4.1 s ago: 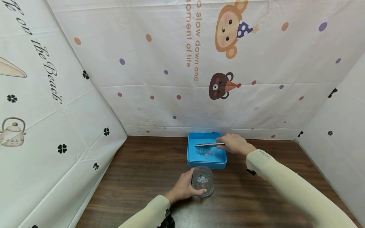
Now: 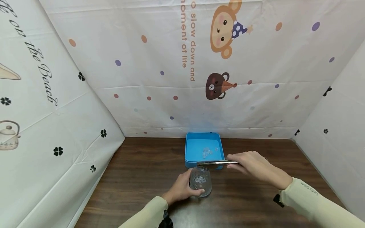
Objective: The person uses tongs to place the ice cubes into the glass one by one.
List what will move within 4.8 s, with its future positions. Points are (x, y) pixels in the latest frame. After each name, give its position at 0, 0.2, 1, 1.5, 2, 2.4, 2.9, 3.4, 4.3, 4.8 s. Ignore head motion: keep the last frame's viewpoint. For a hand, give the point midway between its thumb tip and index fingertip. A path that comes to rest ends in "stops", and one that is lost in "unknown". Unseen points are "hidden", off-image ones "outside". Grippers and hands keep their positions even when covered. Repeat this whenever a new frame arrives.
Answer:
metal tongs: (216, 163) (216, 162) (215, 161) (215, 151) (215, 142) (215, 138) (216, 137) (216, 140) stops
right hand: (233, 169) (233, 168) (227, 166) (226, 155) (225, 144) (225, 140) (225, 138) (224, 141) stops

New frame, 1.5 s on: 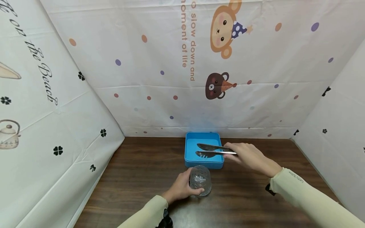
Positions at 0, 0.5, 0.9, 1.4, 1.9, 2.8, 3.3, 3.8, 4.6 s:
metal tongs: (215, 151) (215, 142) (215, 137) (216, 137) (216, 139) (213, 141) (214, 141) (214, 141) (216, 137)
right hand: (226, 155) (225, 144) (224, 140) (225, 138) (224, 140) (224, 145) (223, 143) (223, 142) (227, 142)

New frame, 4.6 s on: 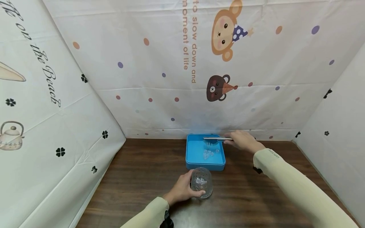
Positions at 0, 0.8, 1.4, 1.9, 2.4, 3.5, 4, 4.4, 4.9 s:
metal tongs: (217, 139) (217, 137) (217, 141) (215, 152) (216, 161) (216, 162) (216, 163) (216, 160) (217, 148)
clear ice cube: (209, 142) (208, 140) (207, 146) (204, 156) (204, 165) hidden hidden hidden hidden
right hand: (228, 143) (228, 142) (231, 147) (232, 158) (233, 166) (230, 167) (229, 167) (228, 163) (225, 150)

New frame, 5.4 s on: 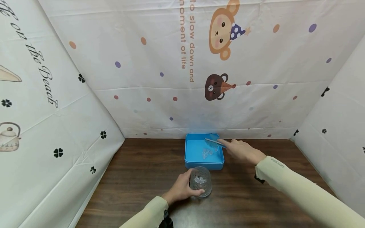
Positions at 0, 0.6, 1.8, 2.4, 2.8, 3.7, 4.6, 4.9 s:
metal tongs: (216, 142) (215, 143) (216, 149) (217, 147) (216, 143) (213, 144) (215, 150) (214, 159)
clear ice cube: hidden hidden (216, 151) (215, 149) (211, 144) (204, 145) (205, 153) (202, 162)
right hand: (224, 147) (218, 147) (219, 152) (223, 149) (227, 152) (227, 149) (232, 154) (231, 161)

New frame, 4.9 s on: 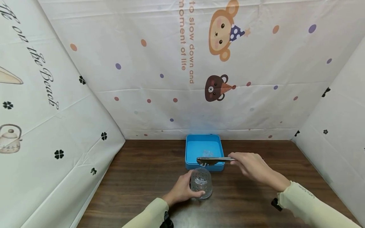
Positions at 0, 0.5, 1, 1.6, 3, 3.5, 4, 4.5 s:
metal tongs: (214, 160) (213, 164) (214, 161) (216, 158) (216, 139) (214, 138) (210, 142) (210, 144)
clear ice cube: (202, 163) (201, 168) (199, 177) stops
right hand: (231, 162) (230, 167) (229, 165) (229, 162) (225, 140) (221, 139) (219, 144) (220, 147)

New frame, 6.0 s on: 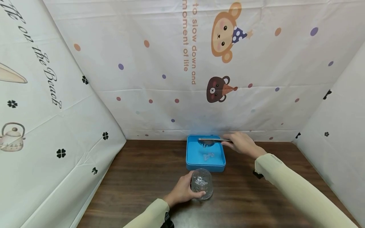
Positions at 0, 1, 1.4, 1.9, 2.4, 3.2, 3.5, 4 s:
metal tongs: (213, 141) (217, 142) (216, 151) (216, 165) (217, 166) (217, 164) (216, 160) (216, 151)
clear ice cube: (204, 144) (207, 145) (205, 155) (204, 169) (204, 171) hidden hidden hidden
right hand: (224, 144) (230, 147) (231, 156) (232, 170) (232, 171) (229, 166) (227, 162) (226, 152)

